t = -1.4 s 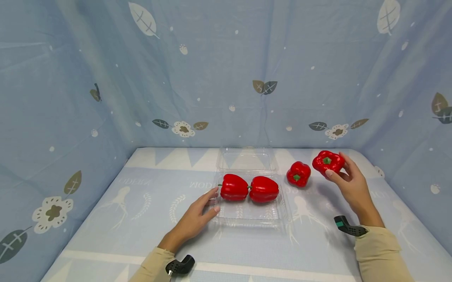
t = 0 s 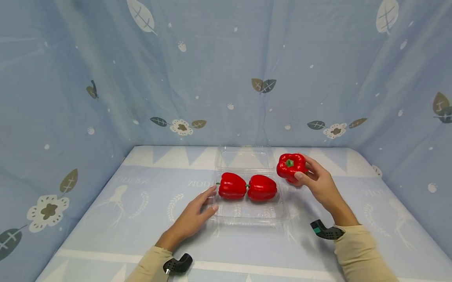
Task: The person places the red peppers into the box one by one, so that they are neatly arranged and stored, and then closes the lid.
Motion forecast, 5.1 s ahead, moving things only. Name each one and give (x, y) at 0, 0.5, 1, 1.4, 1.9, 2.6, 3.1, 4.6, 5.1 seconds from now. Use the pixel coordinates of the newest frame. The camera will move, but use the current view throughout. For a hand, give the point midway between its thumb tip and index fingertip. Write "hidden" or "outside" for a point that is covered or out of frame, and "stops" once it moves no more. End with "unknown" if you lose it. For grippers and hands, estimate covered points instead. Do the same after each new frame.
red bell pepper: (291, 167) (274, 173) (265, 177) (259, 181) (249, 190) (239, 197) (237, 201) (233, 203) (232, 203)
right hand: (296, 163) (277, 169) (267, 171) (260, 176) (249, 184) (234, 193) (231, 196) (230, 201) (230, 200)

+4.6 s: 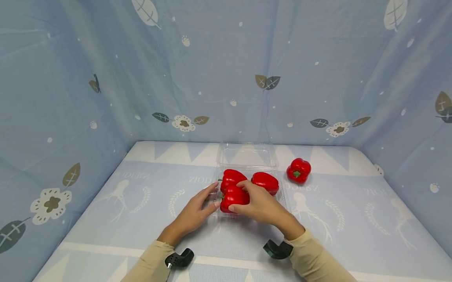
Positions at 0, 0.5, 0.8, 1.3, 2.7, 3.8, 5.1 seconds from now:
right hand: (232, 198) (232, 197) (231, 197) (230, 199) (235, 196) (295, 169) (300, 163)

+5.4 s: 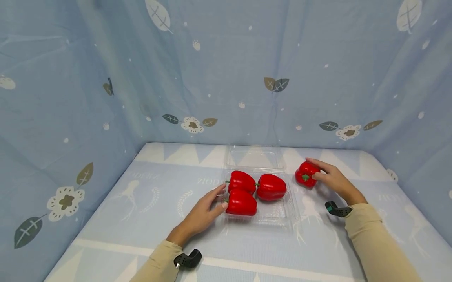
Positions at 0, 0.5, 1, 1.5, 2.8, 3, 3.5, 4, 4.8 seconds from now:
red bell pepper: (307, 174) (309, 173) (308, 174) (306, 173) (301, 179) (299, 179) (297, 177) (301, 173) (294, 177)
right hand: (308, 167) (311, 168) (312, 167) (312, 166) (305, 173) (302, 178) (300, 177) (305, 172) (299, 173)

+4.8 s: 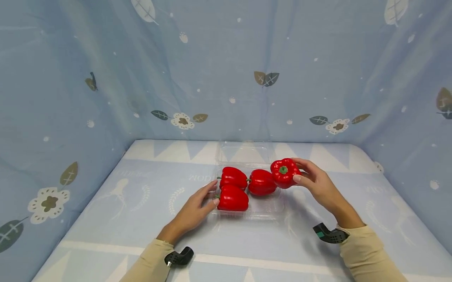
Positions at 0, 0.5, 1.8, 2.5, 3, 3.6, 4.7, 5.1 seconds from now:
red bell pepper: (285, 172) (277, 180) (265, 195) (264, 198) stops
right hand: (290, 168) (280, 175) (264, 191) (261, 194) (260, 194) (257, 198) (265, 186) (275, 170)

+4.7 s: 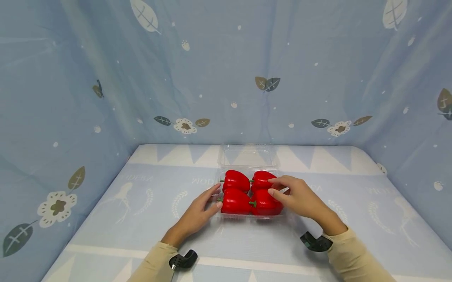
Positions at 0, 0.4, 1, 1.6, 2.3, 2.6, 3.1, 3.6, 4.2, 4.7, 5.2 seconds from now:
right hand: (267, 189) (277, 173) (282, 159) (276, 159) (274, 156) (276, 154) (279, 148) (283, 143) (284, 146) (288, 147) (289, 162)

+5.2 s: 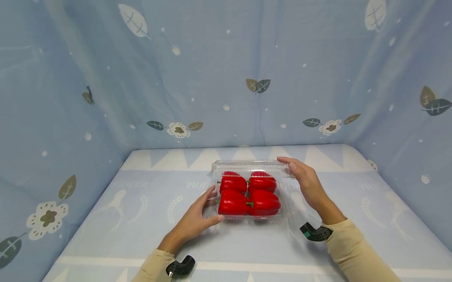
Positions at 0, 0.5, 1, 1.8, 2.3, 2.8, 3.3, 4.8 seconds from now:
right hand: (281, 162) (281, 174) (279, 182) (278, 189) (284, 190) (284, 200) (283, 202) (282, 203)

